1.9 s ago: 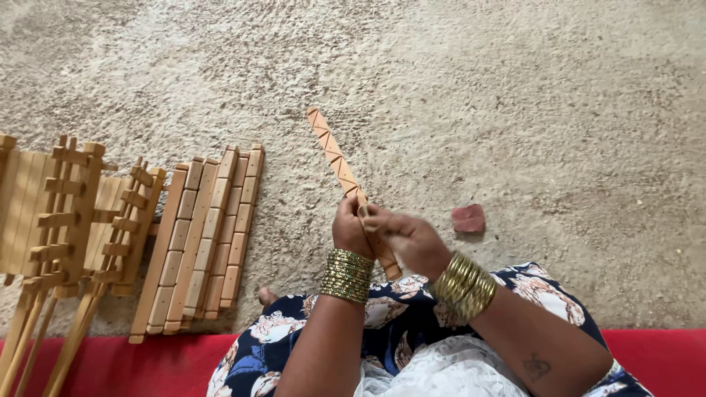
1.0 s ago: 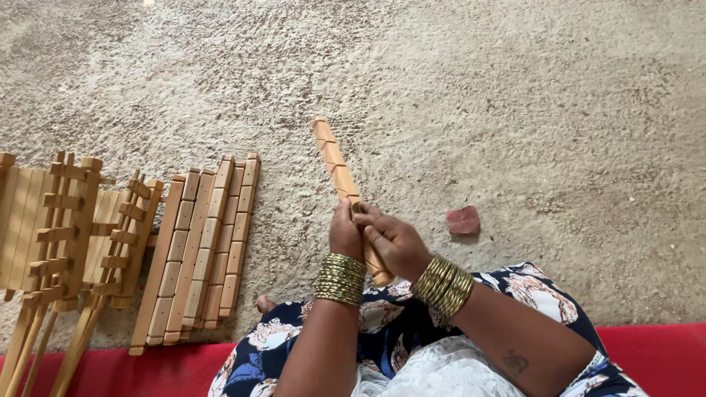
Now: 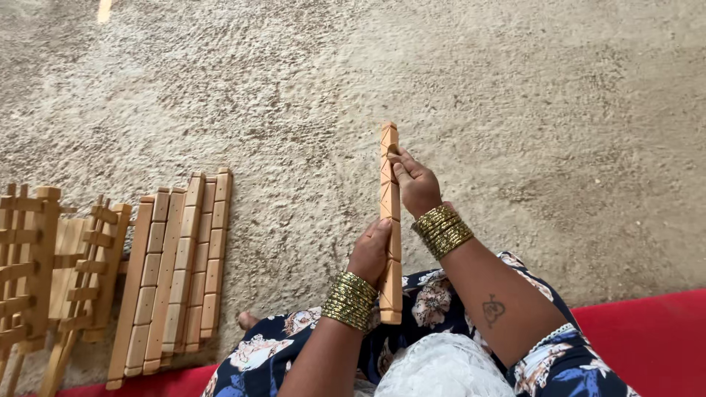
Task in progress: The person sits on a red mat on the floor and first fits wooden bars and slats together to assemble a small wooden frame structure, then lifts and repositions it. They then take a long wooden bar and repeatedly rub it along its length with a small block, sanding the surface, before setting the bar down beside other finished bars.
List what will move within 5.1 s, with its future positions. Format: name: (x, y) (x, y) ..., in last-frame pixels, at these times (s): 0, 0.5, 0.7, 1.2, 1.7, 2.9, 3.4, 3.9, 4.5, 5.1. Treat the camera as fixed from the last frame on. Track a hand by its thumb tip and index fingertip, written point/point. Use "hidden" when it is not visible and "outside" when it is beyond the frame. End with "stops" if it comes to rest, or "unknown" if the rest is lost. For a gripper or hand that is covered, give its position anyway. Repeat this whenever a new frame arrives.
carved wooden bar: (390, 221) (380, 211) (401, 222) (372, 209) (357, 203) (398, 213) (348, 198) (376, 204) (392, 227) (385, 221)
small piece of sandpaper: (394, 153) (384, 156) (430, 139) (367, 162) (351, 180) (413, 136) (344, 184) (378, 147) (410, 135) (389, 145)
left hand: (381, 225)/(393, 232) (371, 217)/(386, 225) (395, 227)/(409, 231) (358, 209)/(379, 210) (344, 206)/(351, 194) (410, 241)/(391, 203) (338, 202)/(347, 192) (373, 214)/(370, 194) (398, 240)/(388, 200) (395, 243)/(381, 201)
right hand: (394, 162)/(385, 155) (391, 171)/(380, 163) (432, 143)/(422, 133) (379, 182)/(375, 193) (366, 198)/(360, 206) (417, 151)/(410, 145) (355, 201)/(347, 198) (385, 161)/(377, 152) (411, 147)/(405, 141) (395, 163)/(388, 161)

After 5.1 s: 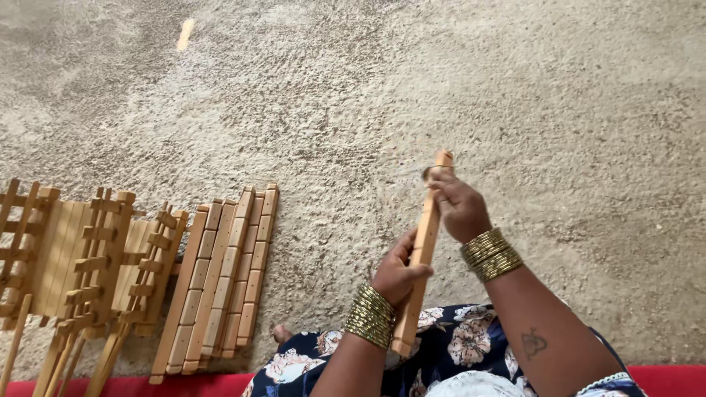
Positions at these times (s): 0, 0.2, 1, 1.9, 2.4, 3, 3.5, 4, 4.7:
carved wooden bar: (424, 249) (420, 250) (414, 249) (371, 233) (393, 239) (377, 227) (360, 227) (347, 228) (374, 227)
small piece of sandpaper: (432, 174) (428, 180) (422, 181) (366, 237) (385, 214) (374, 230) (365, 231) (382, 252) (381, 228)
left hand: (432, 272)/(421, 228) (428, 272)/(414, 228) (419, 258)/(412, 220) (349, 228)/(368, 218) (386, 229)/(392, 225) (365, 226)/(388, 221) (345, 224)/(371, 220) (330, 225)/(347, 214) (361, 220)/(383, 216)
right hand: (438, 192)/(430, 189) (435, 198)/(426, 196) (432, 195)/(422, 195) (387, 255)/(371, 253) (399, 232)/(388, 225) (386, 246)/(371, 239) (374, 268)/(372, 264) (395, 263)/(381, 251) (394, 238)/(378, 230)

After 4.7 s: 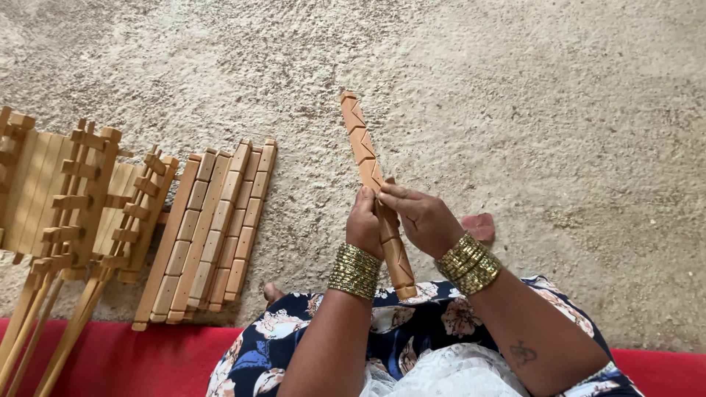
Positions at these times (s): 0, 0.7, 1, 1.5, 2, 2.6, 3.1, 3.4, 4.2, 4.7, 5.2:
carved wooden bar: (376, 193) (387, 203) (348, 197) (380, 202) (368, 195) (359, 198) (338, 198) (375, 204) (352, 193) (356, 195) (340, 194)
small piece of sandpaper: (385, 194) (393, 178) (362, 211) (389, 198) (382, 206) (371, 208) (363, 222) (380, 200) (379, 218) (377, 215) (363, 229)
left hand: (364, 185)/(387, 183) (398, 199)/(394, 190) (326, 183)/(356, 184) (372, 190)/(388, 193) (359, 190)/(372, 189) (343, 195)/(367, 197) (318, 195)/(344, 194) (359, 193)/(382, 196) (339, 181)/(357, 184) (338, 184)/(355, 187) (321, 179)/(345, 184)
right hand: (398, 206)/(381, 196) (394, 199)/(383, 190) (377, 230)/(363, 231) (401, 198)/(386, 197) (394, 210)/(380, 204) (381, 220)/(373, 217) (376, 228)/(367, 232) (386, 203)/(379, 206) (389, 228)/(373, 221) (387, 225)/(378, 218) (375, 243)/(366, 241)

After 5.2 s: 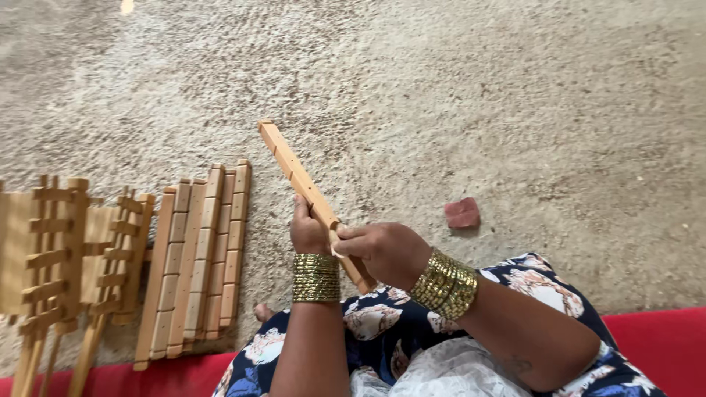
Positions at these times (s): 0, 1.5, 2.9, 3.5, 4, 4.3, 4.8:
carved wooden bar: (316, 204) (374, 213) (346, 206) (329, 222) (352, 239) (317, 233) (312, 219)
small piece of sandpaper: (336, 239) (373, 164) (347, 220) (355, 263) (363, 265) (349, 295) (356, 278)
left hand: (294, 193)/(320, 193) (362, 203)/(382, 214) (329, 195)/(354, 198) (308, 210)/(332, 202) (344, 238)/(356, 236) (303, 226)/(318, 214) (307, 216)/(315, 210)
right hand: (351, 251)/(341, 251) (378, 182)/(371, 174) (354, 222)/(350, 224) (370, 265)/(354, 265) (386, 280)/(363, 265) (368, 305)/(346, 298) (368, 284)/(350, 281)

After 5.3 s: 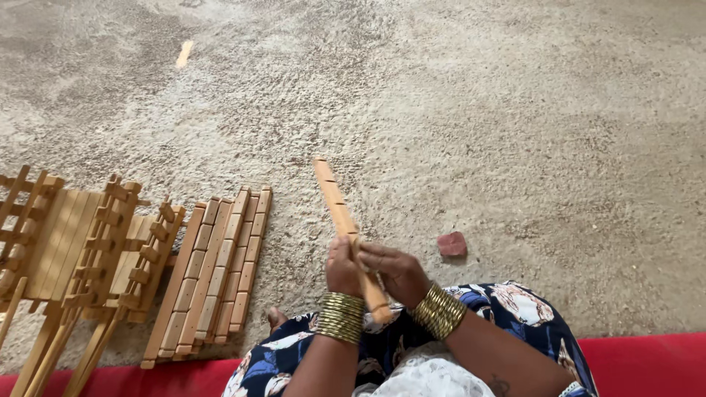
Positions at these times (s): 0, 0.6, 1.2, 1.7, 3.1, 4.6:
carved wooden bar: (350, 238) (348, 230) (354, 231) (343, 230) (376, 234) (365, 238)
small piece of sandpaper: (359, 255) (361, 251) (364, 245) (358, 244) (381, 211) (369, 227)
left hand: (340, 239)/(358, 242) (339, 238)/(355, 236) (361, 240)/(356, 232) (360, 245)/(347, 232) (368, 238)/(379, 238) (366, 239)/(372, 229)
right hand: (367, 268)/(357, 258) (377, 261)/(362, 253) (376, 248)/(361, 242) (369, 251)/(356, 244) (393, 218)/(378, 213) (374, 236)/(365, 232)

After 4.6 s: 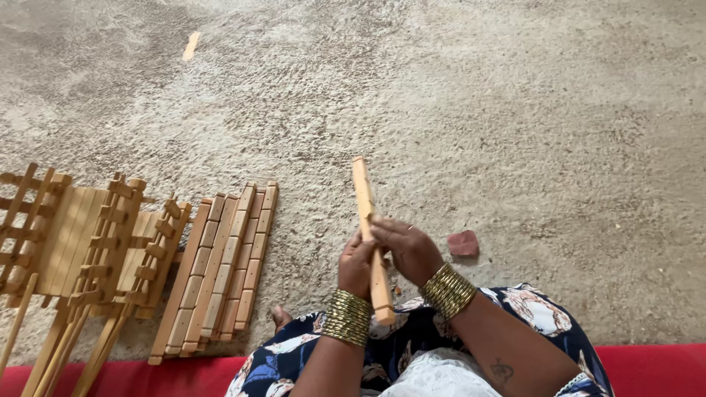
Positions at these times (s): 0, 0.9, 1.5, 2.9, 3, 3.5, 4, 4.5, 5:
carved wooden bar: (371, 237) (323, 228) (320, 220) (369, 230) (362, 230) (390, 239) (332, 230) (347, 227) (350, 227)
small piece of sandpaper: (375, 226) (344, 273) (346, 267) (366, 223) (360, 227) (385, 201) (341, 262) (363, 252) (385, 244)
left hand: (372, 239)/(379, 228) (311, 226)/(329, 233) (308, 224)/(331, 225) (366, 234)/(380, 237) (352, 231)/(376, 233) (384, 234)/(399, 249) (318, 223)/(338, 226) (358, 234)/(358, 232) (342, 225)/(366, 233)
right hand: (380, 236)/(371, 231) (362, 284)/(345, 283) (364, 273)/(348, 270) (379, 225)/(364, 223) (372, 229)/(357, 229) (396, 203)/(381, 199) (356, 277)/(342, 273) (376, 257)/(361, 253) (394, 236)/(389, 216)

